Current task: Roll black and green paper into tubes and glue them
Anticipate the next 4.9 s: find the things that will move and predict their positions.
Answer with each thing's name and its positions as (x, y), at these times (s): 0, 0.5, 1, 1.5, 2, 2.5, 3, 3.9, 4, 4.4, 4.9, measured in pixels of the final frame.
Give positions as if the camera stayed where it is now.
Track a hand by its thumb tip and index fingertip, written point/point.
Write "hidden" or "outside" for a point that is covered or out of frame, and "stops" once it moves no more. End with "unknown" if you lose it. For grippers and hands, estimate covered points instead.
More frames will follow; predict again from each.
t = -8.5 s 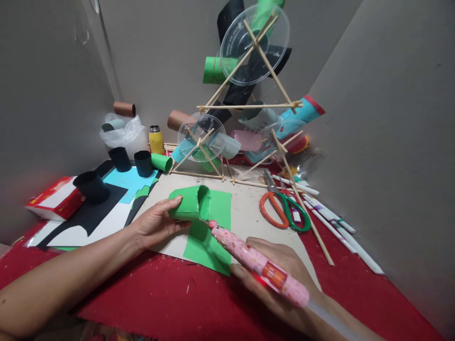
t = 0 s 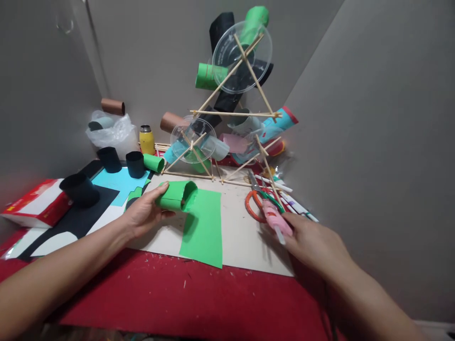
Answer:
green paper tube: (176, 196) (163, 189) (154, 190) (157, 188) (147, 188) (139, 191) (140, 192) (137, 195) (136, 196) (137, 199) (150, 203)
pink hot glue gun: (276, 219) (282, 228) stops
green paper sheet: (203, 227) (203, 227) (202, 224) (192, 223) (178, 228) (173, 226) (179, 242) (185, 237) (186, 238) (189, 225) (194, 229)
left hand: (170, 182)/(175, 183) (158, 173)/(165, 176) (148, 174)/(156, 179) (153, 174)/(158, 179) (143, 175)/(147, 180) (133, 178)/(138, 186) (133, 177)/(140, 187) (133, 181)/(139, 191) (132, 182)/(140, 193) (136, 190)/(141, 202) (153, 208)/(146, 215)
right hand: (268, 224)/(276, 226) (243, 215)/(239, 205) (202, 212)/(199, 195) (211, 230)/(208, 211) (196, 239)/(179, 205) (184, 236)/(189, 213) (201, 261)/(199, 227) (199, 255)/(201, 231) (199, 252)/(201, 230) (201, 239)/(206, 223) (183, 242)/(175, 225)

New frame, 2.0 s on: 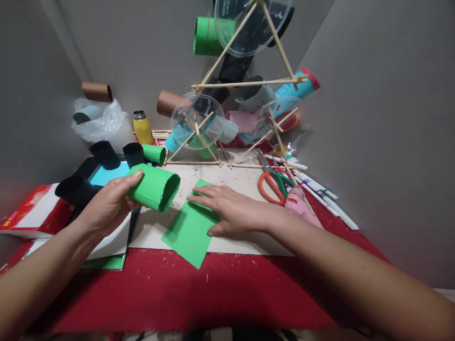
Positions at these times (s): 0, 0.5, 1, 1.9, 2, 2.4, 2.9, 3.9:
green paper tube: (154, 188) (144, 192) (146, 193) (143, 197) (143, 198) (144, 202) (160, 205) (189, 206)
green paper sheet: (193, 225) (187, 223) (195, 238) (201, 232) (201, 233) (203, 218) (208, 222) (204, 236)
left hand: (147, 174)/(152, 178) (135, 178)/(142, 186) (135, 177)/(144, 186) (136, 182)/(145, 192) (135, 183)/(146, 194) (141, 192)/(149, 204) (164, 210)/(158, 219) (196, 228)/(182, 215)
right hand: (212, 232)/(190, 198) (199, 231)/(200, 205) (220, 254)/(213, 219) (218, 248)/(216, 223) (217, 246)/(216, 222) (217, 232)/(220, 213) (199, 237)/(187, 220) (202, 223)/(187, 213)

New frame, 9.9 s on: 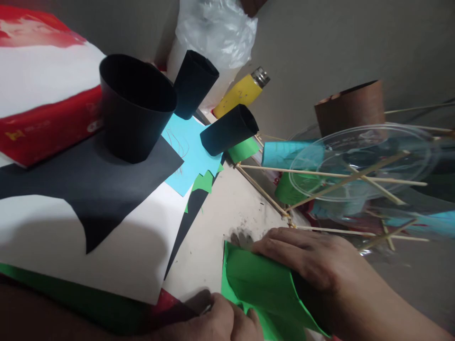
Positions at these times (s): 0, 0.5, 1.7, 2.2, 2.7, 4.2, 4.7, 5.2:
green paper tube: (270, 286) (277, 293) (277, 293) outside outside outside outside outside
green paper sheet: (270, 324) (270, 324) (283, 332) outside outside outside outside outside
right hand: (272, 258)/(252, 263) (368, 297)/(339, 254) (285, 330)/(285, 279) outside outside outside/(278, 314) outside/(273, 306) (330, 329)/(293, 277)

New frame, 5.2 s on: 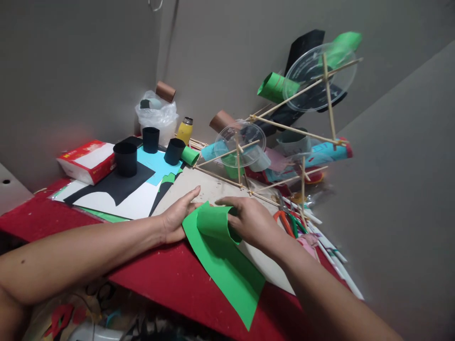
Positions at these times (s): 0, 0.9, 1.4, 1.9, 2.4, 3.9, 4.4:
green paper tube: (217, 223) (208, 231) (208, 231) (220, 231) (219, 233) (212, 244) (209, 218)
green paper sheet: (226, 265) (224, 269) (222, 272) (230, 282) (238, 286) (249, 300) (237, 251)
left hand: (201, 187)/(219, 208) (202, 190)/(214, 213) (204, 194)/(219, 213) (206, 193)/(218, 213) (207, 196)/(224, 214) (222, 228)/(218, 233) (209, 205)/(211, 206)
right hand: (229, 216)/(214, 203) (204, 225)/(204, 226) (206, 221)/(202, 225) (237, 219)/(233, 211) (234, 226)/(236, 244) (261, 227)/(252, 242) (249, 228)/(235, 220)

